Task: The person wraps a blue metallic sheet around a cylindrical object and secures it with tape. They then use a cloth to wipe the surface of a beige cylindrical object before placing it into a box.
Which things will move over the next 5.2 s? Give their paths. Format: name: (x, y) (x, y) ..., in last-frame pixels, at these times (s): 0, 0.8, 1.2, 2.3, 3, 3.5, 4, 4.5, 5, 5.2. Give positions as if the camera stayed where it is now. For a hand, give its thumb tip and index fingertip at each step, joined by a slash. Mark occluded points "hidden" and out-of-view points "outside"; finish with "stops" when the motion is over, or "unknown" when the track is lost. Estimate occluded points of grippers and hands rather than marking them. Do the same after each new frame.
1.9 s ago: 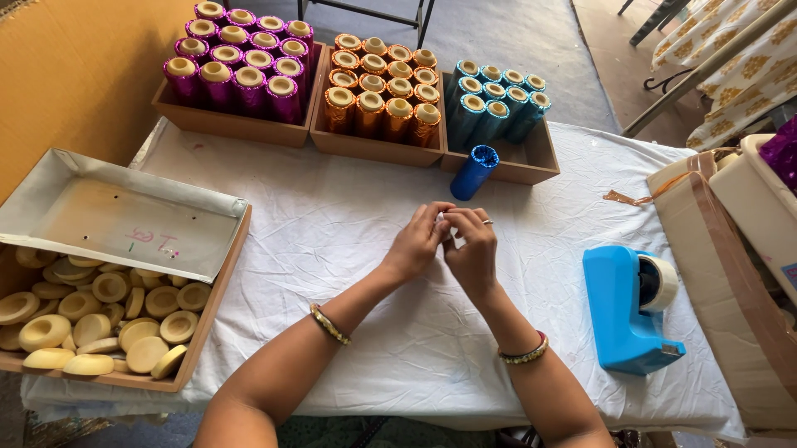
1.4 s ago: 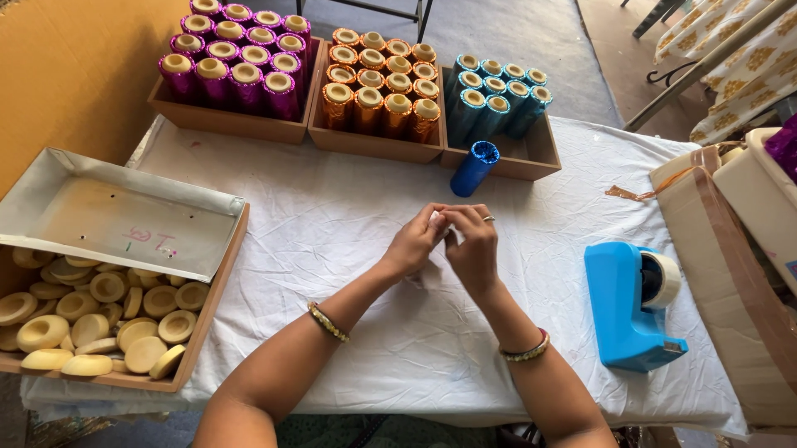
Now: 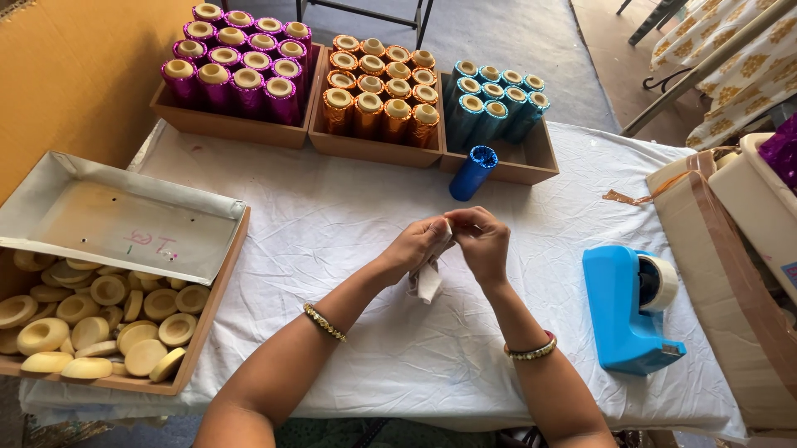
small wooden cap: (448, 225) (447, 221) (450, 220) hidden hidden (470, 198) (473, 156) stops
left hand: (443, 219)/(458, 232) (441, 220)/(454, 234) (443, 221)/(453, 236) (447, 222)/(460, 228) (440, 213)/(445, 230) (443, 221)/(438, 240) (453, 236)/(444, 245) (454, 241)/(453, 243) stops
right hand: (453, 225)/(449, 214) (449, 226)/(444, 212) (452, 224)/(449, 211) (449, 226)/(445, 214) (441, 232)/(437, 205) (463, 210)/(473, 188) (475, 166)/(478, 146) (478, 157)/(475, 150) (474, 154)/(475, 150) (481, 155)/(480, 142)

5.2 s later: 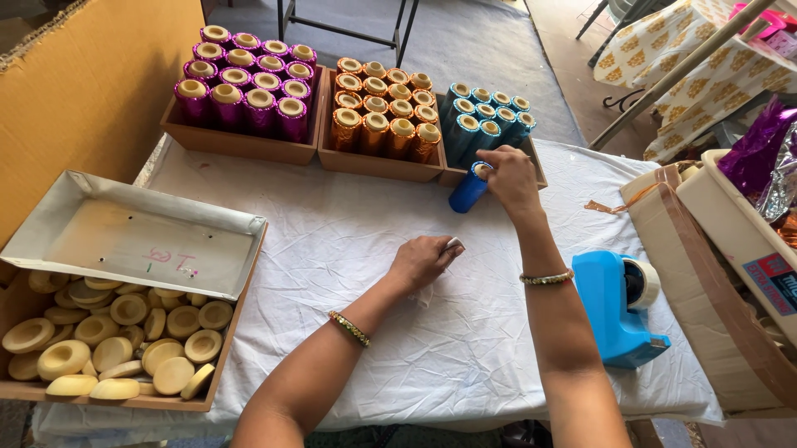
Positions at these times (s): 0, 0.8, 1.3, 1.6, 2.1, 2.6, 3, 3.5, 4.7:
blue foil-wrapped cylinder: (470, 188) (471, 186) (528, 140) (512, 143) (504, 146) stops
small wooden cap: (482, 169) (483, 169) (551, 124) (527, 128) (515, 129) stops
small pale pink cloth: (431, 276) (431, 274) (431, 277) (430, 276) (429, 278) (428, 277) (431, 266) (411, 250) (430, 251)
left hand: (462, 248)/(456, 251) (463, 245)/(455, 251) (463, 245)/(455, 251) (461, 243)/(450, 252) (464, 243)/(449, 254) (464, 241)/(453, 251) (444, 220)/(453, 243) (390, 189)/(377, 178) (427, 280)/(429, 272)
right hand: (480, 167)/(478, 155) (460, 191)/(477, 170) (518, 144)/(539, 129) (502, 144)/(523, 127) (491, 148)/(518, 125) (490, 147)/(519, 128) (528, 147)/(558, 122) (536, 214)/(549, 186) (444, 225)/(444, 218)

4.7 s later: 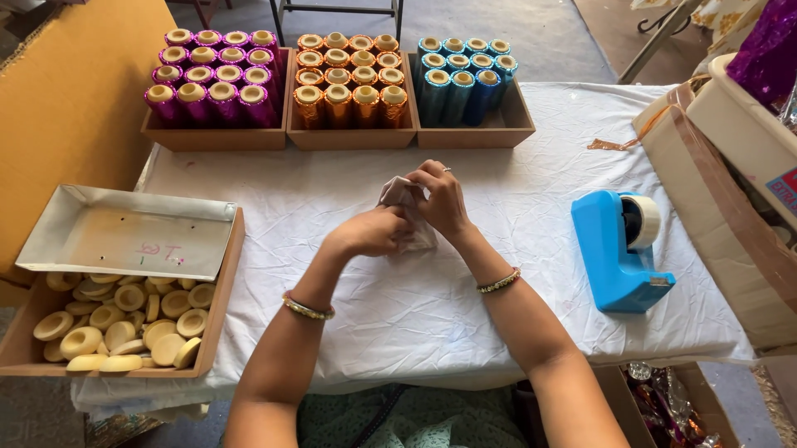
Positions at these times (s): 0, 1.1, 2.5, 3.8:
small pale pink cloth: (408, 215) (407, 232) (405, 232) (398, 241)
left hand: (404, 244)/(407, 236) (405, 230)/(398, 224) (393, 244)/(385, 238) outside
right hand: (412, 187)/(409, 180) (409, 209)/(402, 204) (405, 222)/(404, 216) (388, 235)/(382, 219)

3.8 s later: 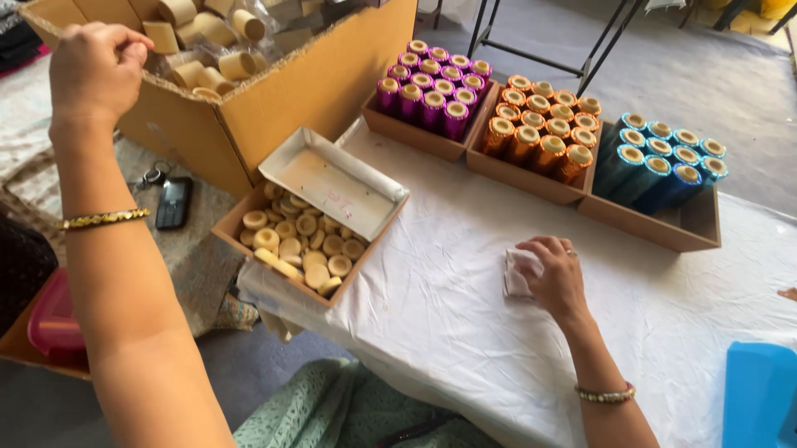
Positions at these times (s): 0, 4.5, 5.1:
small pale pink cloth: (522, 274) (510, 258) (510, 258)

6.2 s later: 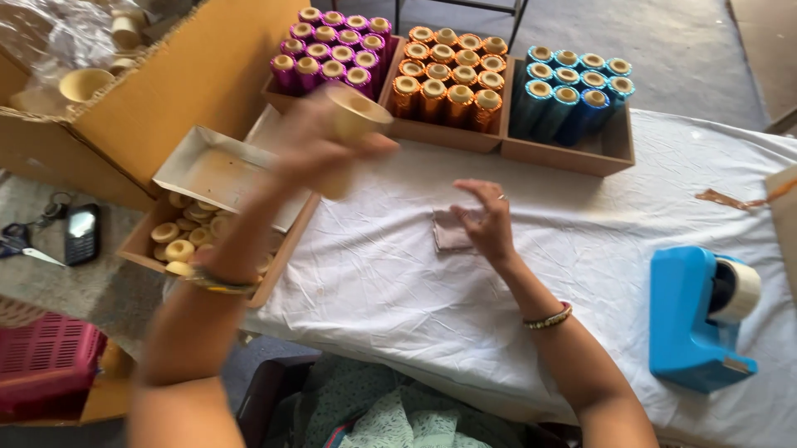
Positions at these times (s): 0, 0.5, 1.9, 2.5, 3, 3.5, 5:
small pale pink cloth: (453, 230) (470, 225) (485, 188) (462, 184) (466, 186) (489, 202) (481, 197)
beige cylindrical tube: (346, 139) (555, 177) (487, 194) (479, 191) (475, 198) (472, 200) (480, 204)
left hand: (383, 143)/(367, 120) (494, 239)/(491, 208) (489, 177)/(487, 185) (490, 175)/(484, 187) (491, 173)/(482, 192) (506, 186)/(497, 203) (500, 182)/(490, 197)
right hand: (452, 210)/(455, 188) (531, 186)/(547, 172) (494, 205)/(505, 200) (494, 209)/(500, 198) (486, 215)/(490, 211) (487, 220)/(488, 209) (484, 221)/(494, 214)

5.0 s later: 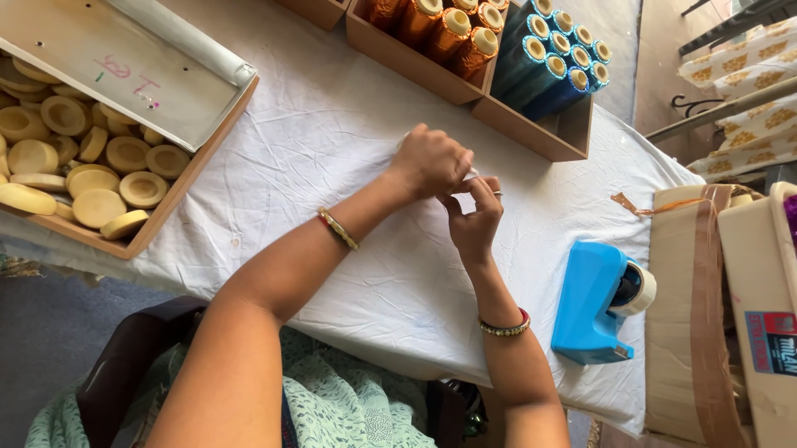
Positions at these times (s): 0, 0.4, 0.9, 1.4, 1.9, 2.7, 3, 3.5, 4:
small pale pink cloth: (448, 168) hidden hidden hidden (433, 159) hidden hidden hidden (424, 148)
beige cylindrical tube: (440, 173) (438, 165) (438, 161) (434, 163) (439, 164) (437, 158) (439, 158) (434, 160) (451, 159)
left hand: (468, 155)/(449, 168) (453, 143)/(438, 156) (454, 134)/(439, 152) (483, 163)/(464, 178) (474, 153)/(454, 161) (492, 166)/(475, 175) (453, 125)/(440, 145) (485, 158)/(466, 175) (472, 158)/(489, 132)
right hand: (439, 194)/(453, 189) (448, 186)/(459, 186) (449, 188)/(459, 186) (447, 190)/(451, 191) (452, 189)/(463, 186) (453, 188)/(455, 184) (449, 185)/(462, 180) (449, 188)/(453, 188) (459, 183)/(468, 180)

